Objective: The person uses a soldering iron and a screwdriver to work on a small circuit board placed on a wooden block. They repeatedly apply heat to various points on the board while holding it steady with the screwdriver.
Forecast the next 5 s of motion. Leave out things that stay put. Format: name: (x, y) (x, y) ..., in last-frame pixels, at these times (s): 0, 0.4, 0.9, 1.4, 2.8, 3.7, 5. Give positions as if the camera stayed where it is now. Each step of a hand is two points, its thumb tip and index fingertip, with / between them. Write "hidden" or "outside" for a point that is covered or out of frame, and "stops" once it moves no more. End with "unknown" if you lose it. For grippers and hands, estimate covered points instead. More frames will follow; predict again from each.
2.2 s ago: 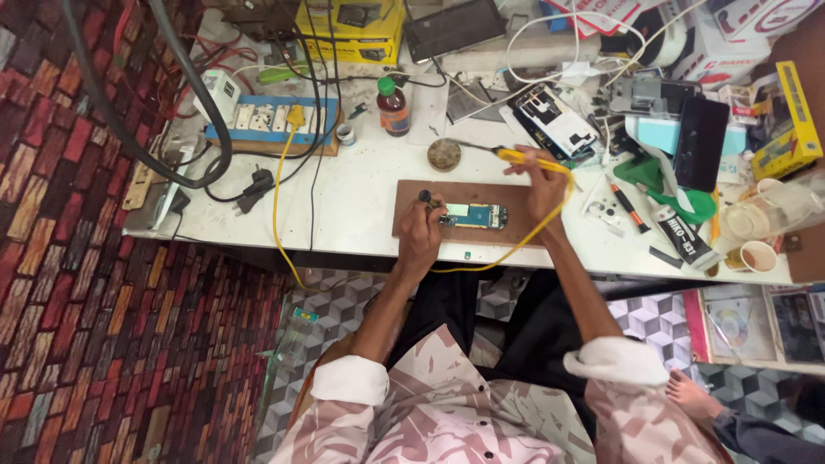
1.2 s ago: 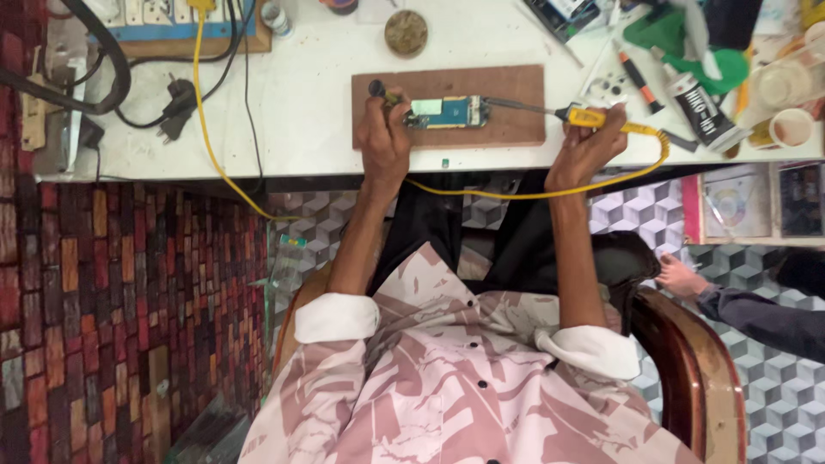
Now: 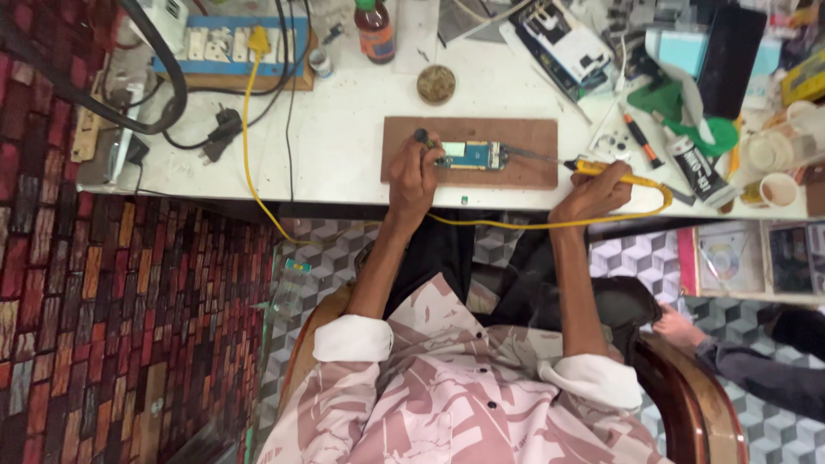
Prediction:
yellow soldering iron: (583, 166) (580, 158) (569, 164) (578, 160) (598, 158) (584, 160) (582, 163)
right hand: (623, 161)/(598, 178) (623, 143)/(601, 158) (594, 153)/(601, 156) (607, 158)/(593, 150) (629, 164)/(613, 151) (614, 161)/(594, 158) (601, 156)/(591, 159)

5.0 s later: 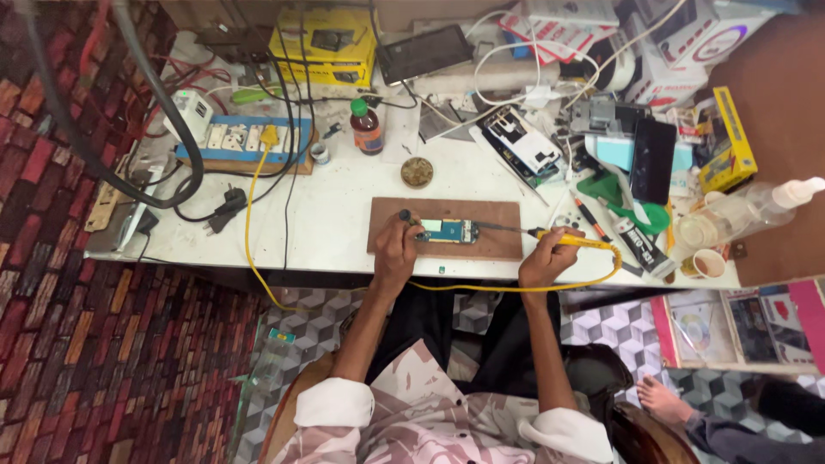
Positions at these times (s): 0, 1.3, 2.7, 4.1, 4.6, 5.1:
yellow soldering iron: (545, 235) (543, 226) (542, 227) (498, 192) (498, 194) (495, 187)
right hand: (561, 228)/(553, 231) (569, 221)/(552, 222) (558, 223)/(549, 224) (483, 200)/(494, 189) (485, 200)/(499, 189) (482, 202)/(514, 193)

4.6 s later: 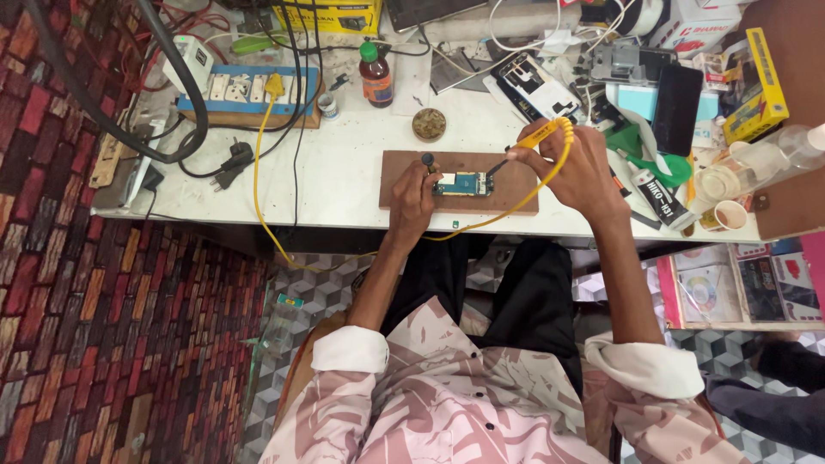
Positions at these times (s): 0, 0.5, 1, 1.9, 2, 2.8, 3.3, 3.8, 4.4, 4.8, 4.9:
yellow soldering iron: (522, 146) (518, 139) (518, 137) (533, 145) (532, 145) (533, 150) (587, 177) (573, 191) (569, 191) (562, 177) (555, 168)
right hand: (509, 151)/(523, 140) (504, 155)/(538, 146) (507, 139)/(558, 150) (520, 138)/(535, 150) (519, 145)/(534, 149) (524, 160)/(533, 143) (625, 174)/(598, 183) (609, 180)/(582, 193) (601, 177)/(578, 194) (593, 157)/(573, 179) (578, 146)/(566, 168)

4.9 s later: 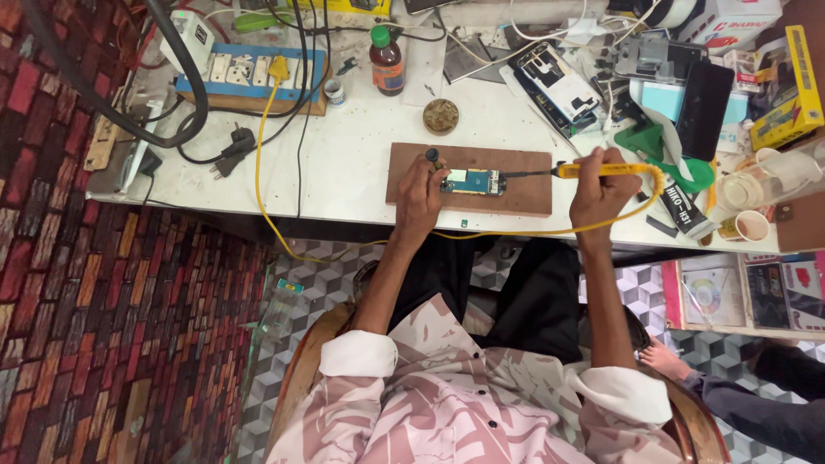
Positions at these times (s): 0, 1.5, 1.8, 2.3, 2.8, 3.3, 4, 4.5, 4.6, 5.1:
yellow soldering iron: (570, 170) (540, 149) (532, 134) (524, 125) (535, 132) (541, 140) (552, 150) (546, 151) (539, 152) (546, 149)
small black-capped screwdriver: (436, 162) (438, 162) (438, 161) (436, 158) (442, 161) (442, 160) (439, 150) (446, 154) (453, 156) (477, 169)
left hand: (445, 167)/(441, 165) (444, 167)/(442, 162) (446, 167)/(442, 160) (444, 166)/(440, 163) (447, 166)/(443, 165) (447, 167)/(443, 160) (446, 166)/(445, 159) (451, 165)/(451, 160) (457, 166)/(456, 160) (470, 177)/(475, 165)
right hand: (596, 148)/(581, 170) (536, 131)/(550, 149) (517, 126)/(531, 125) (508, 115)/(522, 129) (520, 125)/(538, 118) (526, 142)/(541, 132) (534, 160)/(544, 154) (530, 156)/(539, 141) (529, 155)/(541, 145) (533, 149)/(544, 145)

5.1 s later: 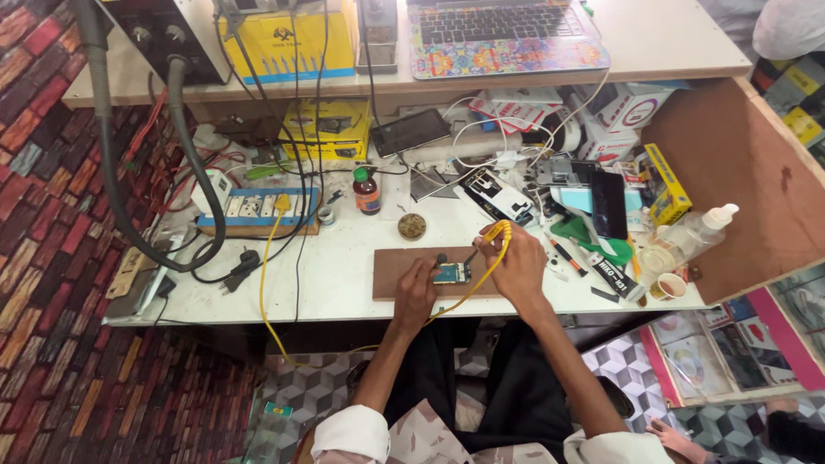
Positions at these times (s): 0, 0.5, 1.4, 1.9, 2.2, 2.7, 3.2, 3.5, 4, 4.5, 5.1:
yellow soldering iron: (486, 238) (495, 238) (494, 245) (488, 255) (509, 243) (548, 262) (546, 272) (550, 266) (550, 271) (544, 258) (529, 251)
small black-capped screwdriver: (438, 263) (430, 256) (429, 260) (432, 261) (433, 264) (430, 259) (425, 261) (427, 259) (426, 261) (420, 252) (422, 251)
left hand: (434, 270)/(436, 260) (429, 264)/(429, 253) (427, 267)/(429, 256) (431, 266)/(432, 259) (429, 270)/(430, 263) (429, 265)/(430, 256) (427, 265)/(428, 257) (424, 266)/(428, 257) (425, 267)/(426, 258) (423, 257)/(422, 251) (423, 256)/(425, 247)
right hand: (476, 239)/(484, 236) (488, 236)/(493, 231) (484, 241)/(488, 245) (483, 258)/(479, 251) (513, 256)/(512, 249) (591, 272)/(572, 265) (590, 276)/(564, 273) (590, 271)/(566, 268) (590, 269)/(567, 269) (581, 249)/(561, 254) (557, 238)/(542, 245)

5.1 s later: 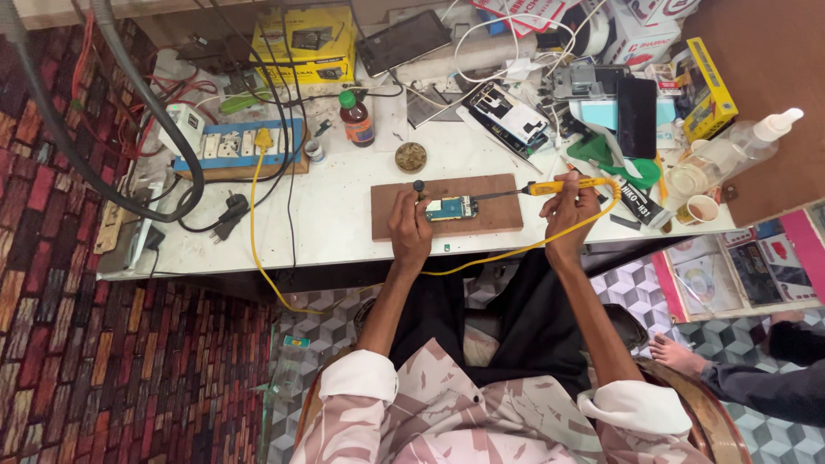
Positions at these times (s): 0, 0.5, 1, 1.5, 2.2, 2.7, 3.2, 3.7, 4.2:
yellow soldering iron: (541, 188) (516, 173) (490, 160) (478, 163) (482, 159) (491, 165) (488, 161) (483, 164) (490, 165)
right hand: (576, 173)/(557, 181) (523, 156)/(528, 163) (474, 153)/(503, 157) (462, 160)/(481, 164) (470, 146)/(494, 155) (481, 159)/(494, 157) (473, 158)/(487, 151) (470, 158)/(481, 155) (478, 159)/(489, 155)

